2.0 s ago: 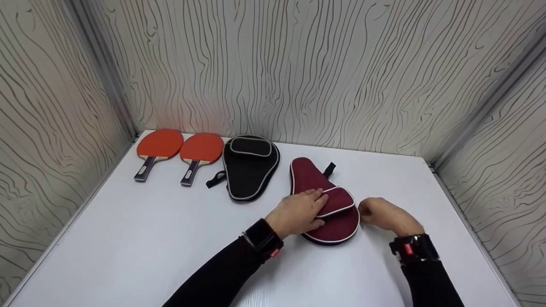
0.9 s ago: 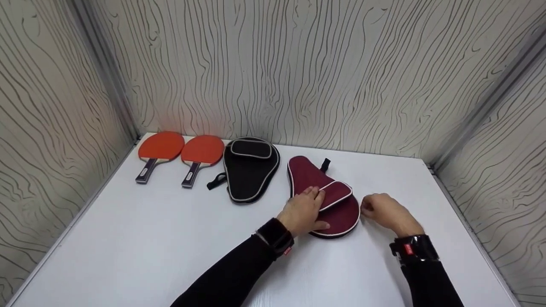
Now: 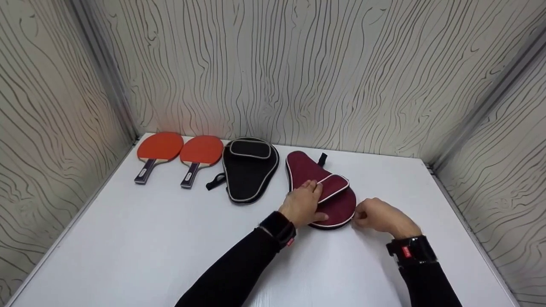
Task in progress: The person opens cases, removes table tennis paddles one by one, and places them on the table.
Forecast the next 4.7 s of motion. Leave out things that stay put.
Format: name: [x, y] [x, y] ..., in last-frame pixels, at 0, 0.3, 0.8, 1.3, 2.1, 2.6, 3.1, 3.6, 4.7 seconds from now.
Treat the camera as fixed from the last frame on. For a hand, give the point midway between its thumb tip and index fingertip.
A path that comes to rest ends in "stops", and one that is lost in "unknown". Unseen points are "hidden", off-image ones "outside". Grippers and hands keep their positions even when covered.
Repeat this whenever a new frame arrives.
maroon paddle case: [321, 191] [320, 191] [325, 199] [329, 211] [330, 212] [330, 211] [328, 205] [325, 198] [324, 186]
left hand: [330, 208] [330, 207] [336, 213] [343, 226] [322, 218] [322, 214] [322, 210] [321, 202] [320, 193]
right hand: [364, 234] [366, 231] [378, 229] [380, 221] [379, 218] [381, 219] [382, 219] [379, 218] [368, 221]

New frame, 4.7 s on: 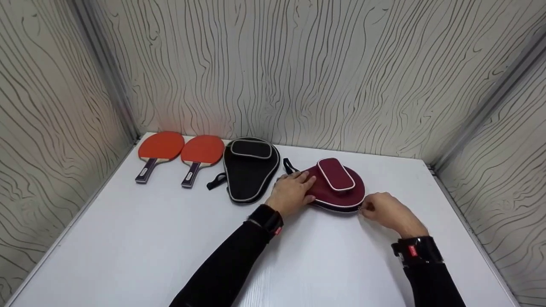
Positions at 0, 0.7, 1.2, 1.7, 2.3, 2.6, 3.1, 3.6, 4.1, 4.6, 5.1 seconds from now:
maroon paddle case: [325, 187] [326, 187] [324, 187] [322, 195] [320, 205] [319, 205] [317, 199] stops
left hand: [321, 194] [322, 194] [319, 203] [322, 221] [330, 242] [330, 239] [331, 231] [330, 227] stops
right hand: [369, 222] [354, 224] [358, 218] [362, 216] [362, 215] [361, 214] [357, 215] [352, 217] [347, 224] [346, 231] [343, 241]

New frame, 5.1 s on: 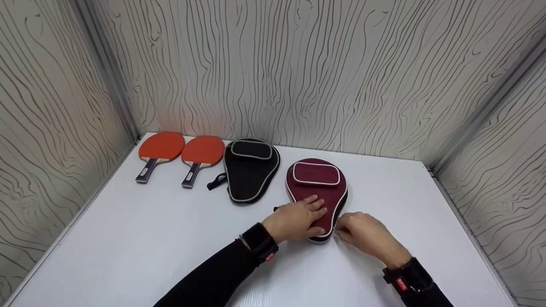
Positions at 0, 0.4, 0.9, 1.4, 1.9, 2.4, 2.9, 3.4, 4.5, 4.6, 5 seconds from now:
maroon paddle case: [317, 196] [315, 197] [310, 202] [310, 210] [310, 210] [310, 210] [311, 209] [312, 205] [313, 194] stops
left hand: [331, 227] [331, 227] [336, 232] [343, 241] [333, 233] [323, 229] [325, 228] [326, 222] [326, 210] stops
right hand: [343, 242] [345, 245] [361, 240] [369, 234] [371, 231] [371, 231] [372, 230] [375, 229] [370, 229] [369, 229] [362, 230]

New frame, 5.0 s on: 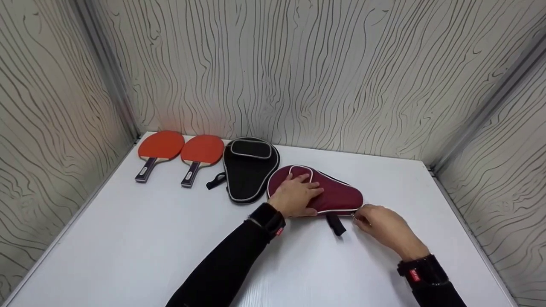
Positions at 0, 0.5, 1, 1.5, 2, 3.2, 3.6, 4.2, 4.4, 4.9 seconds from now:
maroon paddle case: [312, 192] [313, 193] [315, 207] [319, 217] [317, 222] [316, 222] [317, 220] [315, 216] [313, 215] [307, 217]
left hand: [326, 208] [325, 211] [321, 226] [313, 226] [312, 237] [337, 273] [333, 266] [329, 244] [323, 234] [308, 216]

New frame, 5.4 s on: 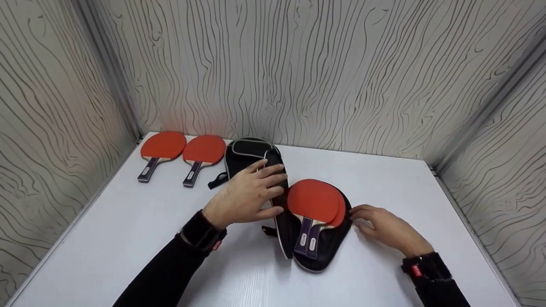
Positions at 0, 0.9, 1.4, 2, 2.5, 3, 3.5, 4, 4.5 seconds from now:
red table tennis paddle: [311, 210] [311, 210] [311, 210] [311, 210] [304, 204] [307, 205] [309, 203] [314, 197] [323, 191]
left hand: [288, 206] [276, 224] stops
right hand: [358, 230] [360, 227] [347, 223] [313, 256] [309, 254] [310, 255] [315, 248] [333, 229] [349, 217]

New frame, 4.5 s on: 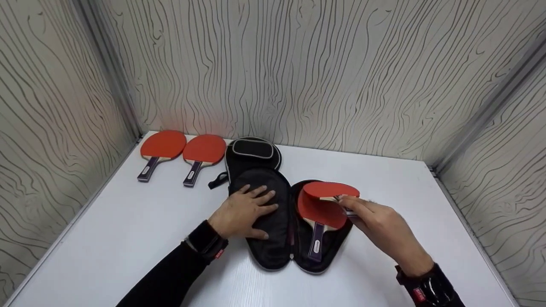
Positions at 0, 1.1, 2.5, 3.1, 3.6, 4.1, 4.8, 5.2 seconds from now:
red table tennis paddle: [333, 194] [379, 175] [409, 180] stops
right hand: [351, 218] [399, 198] [432, 196] [439, 191] [433, 202] [431, 208] [430, 211] [424, 207]

